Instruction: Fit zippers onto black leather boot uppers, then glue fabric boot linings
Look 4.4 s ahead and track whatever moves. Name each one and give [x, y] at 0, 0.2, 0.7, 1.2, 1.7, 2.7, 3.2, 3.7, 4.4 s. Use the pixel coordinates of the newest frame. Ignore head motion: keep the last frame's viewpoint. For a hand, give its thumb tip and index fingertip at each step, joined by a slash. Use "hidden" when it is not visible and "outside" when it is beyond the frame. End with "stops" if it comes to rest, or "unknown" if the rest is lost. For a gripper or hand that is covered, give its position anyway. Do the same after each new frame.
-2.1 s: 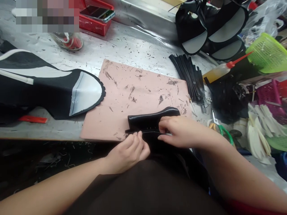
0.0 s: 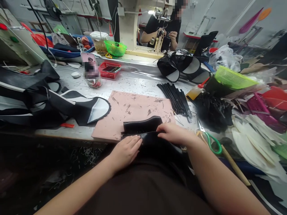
black leather boot upper: [149, 137] [147, 138] [145, 141] [146, 141] [146, 141] [146, 139] [149, 136] [149, 134] [153, 133]
left hand: [138, 149]/[142, 141] [135, 150]/[139, 146] [127, 158]/[132, 157] [128, 159]/[131, 158] [127, 160]/[131, 158] [130, 146]/[136, 141] [132, 144]/[144, 139] [144, 144]/[148, 140] [143, 137]/[147, 137]
right hand: [160, 135]/[157, 136] [154, 139]/[153, 136] [152, 141]/[154, 141] [152, 142]/[153, 138] [152, 142]/[153, 139] [150, 135]/[153, 139] [152, 134]/[153, 138] [151, 134]/[152, 137] [162, 134]/[165, 135]

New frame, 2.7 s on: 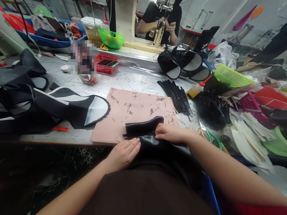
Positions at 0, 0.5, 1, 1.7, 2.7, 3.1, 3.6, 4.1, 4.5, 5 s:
black leather boot upper: [151, 141] [153, 138] [153, 135] [158, 134] [164, 137] [165, 135] [164, 136] [165, 135] [148, 142] [150, 140]
thin white and yellow marking pen: [181, 115] [181, 115] [181, 115] [181, 115] [181, 115] [181, 115] [181, 115] [181, 115] [182, 113] [156, 125]
left hand: [135, 149]/[140, 144] [137, 146]/[148, 141] [149, 147]/[154, 142] [148, 139]/[152, 139] [160, 144]/[163, 140] [160, 143]/[163, 140] [160, 143]/[162, 140] [155, 142]/[160, 140] [135, 149]/[141, 148] [145, 149]/[150, 143]
right hand: [155, 137]/[158, 141] [156, 135]/[158, 139] [155, 134]/[157, 138] [166, 135]/[170, 136] [172, 137]/[178, 139] [175, 135]/[178, 138] [173, 134]/[179, 137] [171, 129]/[179, 128] [182, 120]/[182, 121] [149, 122]/[146, 128]

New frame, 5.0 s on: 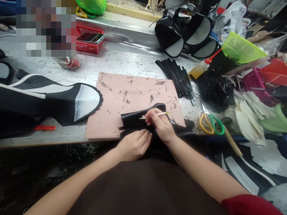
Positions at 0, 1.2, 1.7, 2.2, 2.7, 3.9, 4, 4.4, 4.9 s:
black leather boot upper: [152, 131] [151, 131] [154, 131] [152, 132] [151, 131] [160, 127] [160, 127] [159, 127] [156, 127]
thin white and yellow marking pen: [158, 115] [198, 116] [214, 119] [142, 116] [144, 116] [170, 110] stops
left hand: [147, 141]/[151, 135] [130, 139]/[132, 131] [129, 132]/[134, 125] [134, 137]/[137, 128] [132, 136]/[136, 129] [146, 140]/[152, 120] [149, 140]/[154, 118] [151, 140]/[155, 118] [131, 148]/[137, 122]
right hand: [151, 112]/[147, 118] [177, 112]/[170, 122] [190, 113]/[183, 109] [147, 124]/[137, 126] [151, 123]/[140, 126] [162, 119]/[158, 104] unknown

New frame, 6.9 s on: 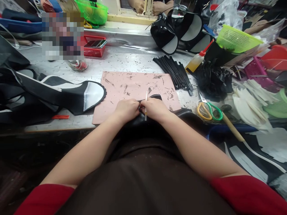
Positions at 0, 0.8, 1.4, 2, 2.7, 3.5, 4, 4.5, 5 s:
black leather boot upper: [148, 121] [147, 119] [146, 119] [146, 120] [145, 119] [145, 120] [147, 117] [145, 116] [143, 116]
thin white and yellow marking pen: [146, 106] [145, 103] [145, 103] [144, 103] [145, 103] [146, 102] [157, 96] [151, 98] [147, 102]
left hand: [137, 109]/[136, 109] [134, 110]/[136, 110] [133, 107]/[136, 108] [134, 107]/[137, 108] [132, 109]/[133, 104] [136, 109]/[136, 109] [136, 110]/[136, 114] [136, 110]/[134, 115] [133, 113]/[135, 114]
right hand: [142, 109]/[142, 108] [143, 107]/[142, 107] [143, 107]/[141, 107] [143, 106]/[141, 107] [144, 107]/[141, 107] [143, 107]/[142, 107] [152, 90]/[145, 99] [142, 99]/[143, 104] [138, 103]/[140, 108]

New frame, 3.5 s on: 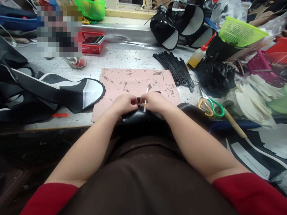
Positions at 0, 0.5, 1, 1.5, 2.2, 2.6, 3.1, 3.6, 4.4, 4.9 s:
thin white and yellow marking pen: [146, 100] [157, 93] [151, 95] [147, 99] [146, 100] [150, 98] [149, 99] [153, 97] [152, 99] [156, 98]
left hand: [136, 107]/[136, 107] [136, 108]/[136, 111] stops
right hand: [143, 105]/[142, 104] [151, 87]/[144, 95] [141, 96]/[143, 101] [137, 101]/[140, 106] [137, 102]/[140, 106] [141, 99]/[144, 105] [140, 100]/[143, 106] [146, 97]/[148, 103] [145, 99]/[147, 105] [148, 98]/[150, 103]

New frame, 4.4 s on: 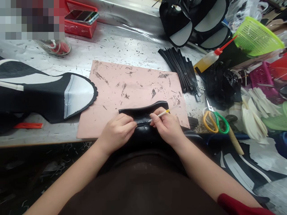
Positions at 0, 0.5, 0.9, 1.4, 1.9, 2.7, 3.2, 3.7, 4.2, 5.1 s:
black leather boot upper: [147, 129] [148, 129] [150, 129] [151, 128] [152, 127] [156, 128] [151, 136] [149, 135] [148, 133] [152, 135]
thin white and yellow marking pen: [161, 115] [165, 114] [175, 112] [175, 111] [178, 111] hidden hidden hidden hidden [174, 111]
left hand: [135, 126]/[136, 128] [134, 126]/[136, 127] [134, 125]/[136, 127] [134, 125]/[136, 125] [134, 124]/[137, 124] [139, 145]/[145, 136] [138, 148]/[139, 138] [131, 151]/[130, 139] [131, 149]/[130, 138] [132, 149]/[127, 135]
right hand: [151, 114]/[153, 120] [155, 112]/[156, 119] [164, 111]/[165, 117] [164, 112]/[165, 119] [166, 111]/[167, 117] [166, 108]/[167, 107] [143, 124]/[144, 125] [127, 123]/[131, 127] [128, 109]/[133, 108] [130, 129]/[129, 129]

